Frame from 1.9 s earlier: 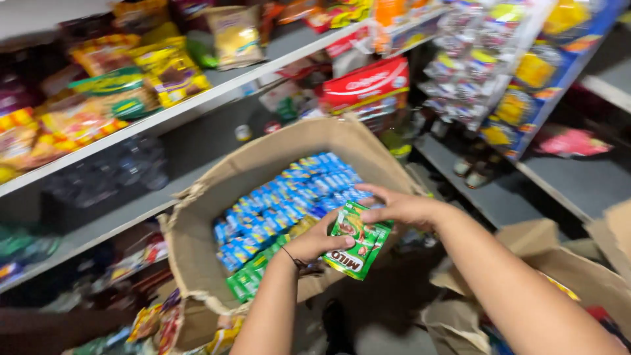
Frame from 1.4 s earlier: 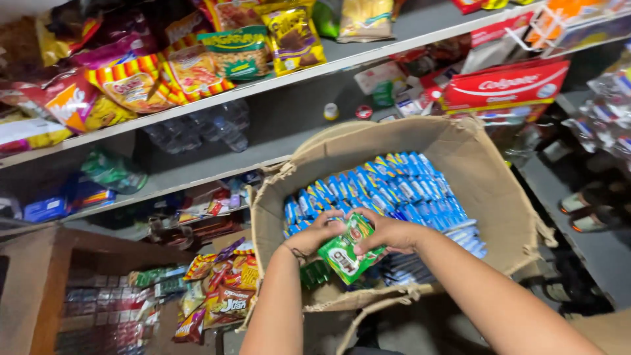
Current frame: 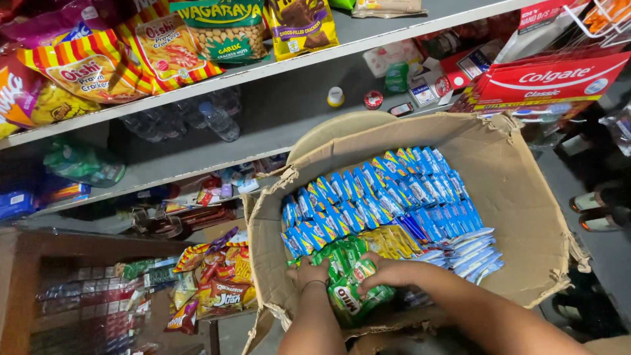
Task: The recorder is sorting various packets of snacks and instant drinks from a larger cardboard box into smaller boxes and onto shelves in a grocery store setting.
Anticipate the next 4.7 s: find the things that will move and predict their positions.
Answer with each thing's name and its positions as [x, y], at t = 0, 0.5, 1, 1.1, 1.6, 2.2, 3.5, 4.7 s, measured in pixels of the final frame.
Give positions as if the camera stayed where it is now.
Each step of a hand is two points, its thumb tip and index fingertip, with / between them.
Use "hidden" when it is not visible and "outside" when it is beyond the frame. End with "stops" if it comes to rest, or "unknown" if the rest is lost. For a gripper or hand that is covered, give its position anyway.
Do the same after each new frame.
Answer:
green Milo sachets: [355, 290] [369, 295] [340, 303] [335, 301] hidden hidden hidden hidden
left hand: [326, 260]/[308, 257] [329, 263]/[313, 263] [333, 248]/[339, 252] [337, 244]/[343, 249] [319, 252]/[303, 262] [302, 250]/[302, 270] [323, 278]/[270, 270] outside
right hand: [361, 294]/[365, 257] [374, 295]/[369, 261] [343, 321]/[335, 284] [329, 322]/[326, 281] [311, 283]/[328, 257] [346, 305]/[342, 289] [348, 320]/[343, 313] outside

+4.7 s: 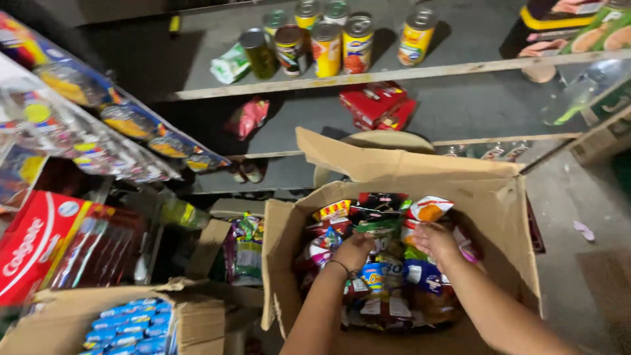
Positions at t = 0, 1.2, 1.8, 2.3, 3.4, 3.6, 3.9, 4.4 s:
blue Fish Crackers bag: [424, 275] [415, 242] [411, 221] [403, 224] [172, 302] [111, 348] [101, 354] [120, 332]
green Chicharron bag: [380, 237] [374, 222] [374, 214] [372, 209] [116, 318] outside outside [74, 352]
left hand: [373, 244]/[373, 242] [386, 260]/[374, 240] [379, 224]/[365, 216] [378, 218]/[361, 214] [169, 334]/[134, 326] outside outside [117, 347]/outside
right hand: [421, 227]/[416, 227] [429, 242]/[437, 243] [411, 223]/[424, 218] [414, 224]/[411, 209] [181, 300]/[172, 265] [118, 343]/[102, 305] [109, 346]/[89, 317] [125, 325]/[120, 312]

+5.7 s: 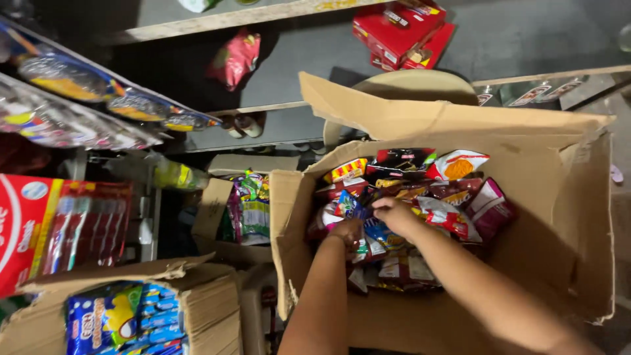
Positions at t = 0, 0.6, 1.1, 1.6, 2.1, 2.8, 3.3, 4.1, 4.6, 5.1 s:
blue Nestea sachets: [352, 209] [354, 207] [372, 232] [385, 224] [252, 272] outside outside hidden hidden hidden
left hand: [363, 223]/[364, 226] [349, 221]/[341, 223] [360, 238]/[360, 233] [368, 219]/[361, 202] [260, 244]/[249, 230] outside outside outside [315, 234]/[317, 222] [305, 219]/[304, 209]
right hand: [374, 213]/[372, 208] [368, 211]/[365, 196] [367, 202]/[365, 196] [381, 203]/[376, 201] [282, 270]/[271, 226] outside outside outside [365, 217]/[358, 216] [349, 221]/[334, 204]

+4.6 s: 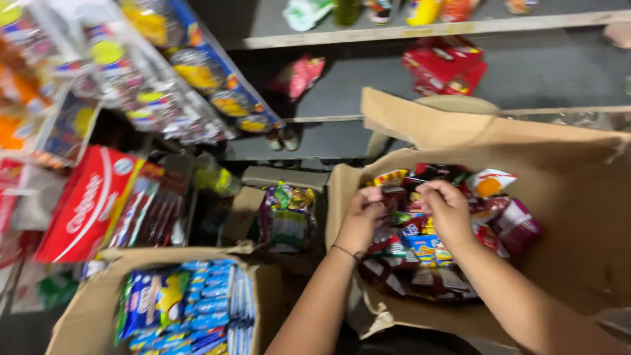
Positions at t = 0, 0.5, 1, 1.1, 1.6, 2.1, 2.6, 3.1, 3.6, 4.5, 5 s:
pink Magic snack packet: hidden [370, 206] [376, 191] [378, 190] [377, 201] [373, 207] [412, 185] [387, 143] [238, 202] [214, 285] [216, 273]
dark red snack packet: [377, 183] [377, 183] [377, 183] [377, 183] [377, 183] [369, 181] [405, 153] [378, 114] [207, 193] [189, 286] [190, 285]
left hand: [378, 202]/[379, 193] [352, 204]/[351, 196] [362, 210]/[348, 201] [369, 205]/[351, 195] [385, 207]/[373, 197] [379, 213]/[370, 200] [416, 188]/[404, 163] [401, 157]/[358, 115] [253, 224]/[173, 219] [215, 300]/[176, 327] [213, 299]/[165, 331]
right hand: [425, 191]/[418, 190] [394, 209]/[381, 193] [392, 187]/[395, 185] [397, 182]/[399, 179] [392, 184]/[400, 178] [395, 183]/[395, 175] [436, 153]/[431, 156] [400, 133]/[416, 96] [238, 198]/[244, 148] [209, 283]/[194, 261] [212, 271]/[212, 249]

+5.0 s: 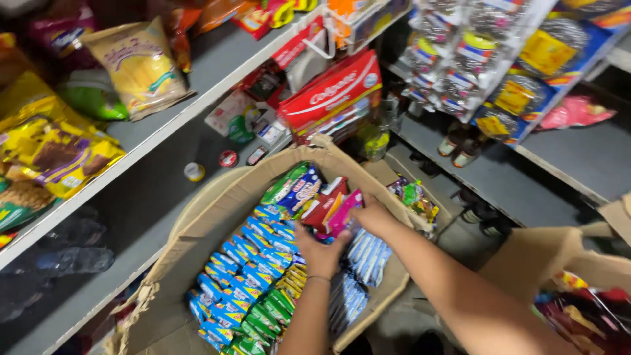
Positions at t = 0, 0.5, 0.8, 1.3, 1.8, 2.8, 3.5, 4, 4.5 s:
red Happy peanuts packet: hidden hidden hidden [516, 309] [526, 305] outside [447, 240] [360, 252] [369, 242]
yellow and red striped snack bag: [534, 262] [534, 262] [534, 262] [534, 275] [543, 280] hidden [434, 198] [345, 239] [356, 233]
left hand: [345, 233]/[294, 222] [501, 244]/[502, 238] [613, 312]/[618, 302] [543, 316]/[544, 287] [504, 301]/[501, 292] outside/[616, 271] [432, 225]/[402, 200] [359, 268]/[330, 246] [370, 260]/[338, 240]
right hand: [352, 210]/[360, 194] [540, 226]/[540, 213] [630, 290]/[629, 284] [563, 312]/[559, 294] [572, 305]/[577, 297] outside [455, 256]/[455, 197] [370, 260]/[361, 212] [368, 240]/[389, 214]

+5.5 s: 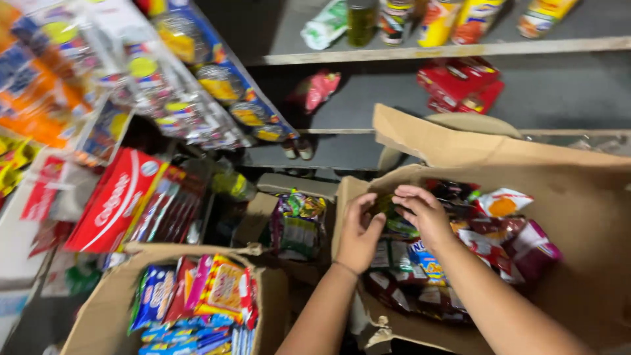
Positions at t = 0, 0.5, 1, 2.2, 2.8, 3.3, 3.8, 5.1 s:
black Piattos bag: [452, 190] [452, 190] [452, 190] [471, 215] [464, 216] [474, 226] [439, 225] outside
white and orange chips bag: [503, 203] [503, 203] [503, 203] [494, 196] [477, 185] [485, 185] [432, 168] outside
left hand: [382, 218]/[374, 198] [423, 217]/[416, 204] [431, 201]/[426, 194] [460, 203]/[456, 199] [444, 193]/[442, 193] [452, 194]/[447, 195] [406, 191]/[400, 190] outside
right hand: [407, 199]/[400, 190] [474, 218]/[481, 213] [460, 210]/[465, 206] [494, 200]/[520, 192] [496, 200]/[485, 199] [531, 209]/[503, 203] [455, 217]/[456, 187] outside

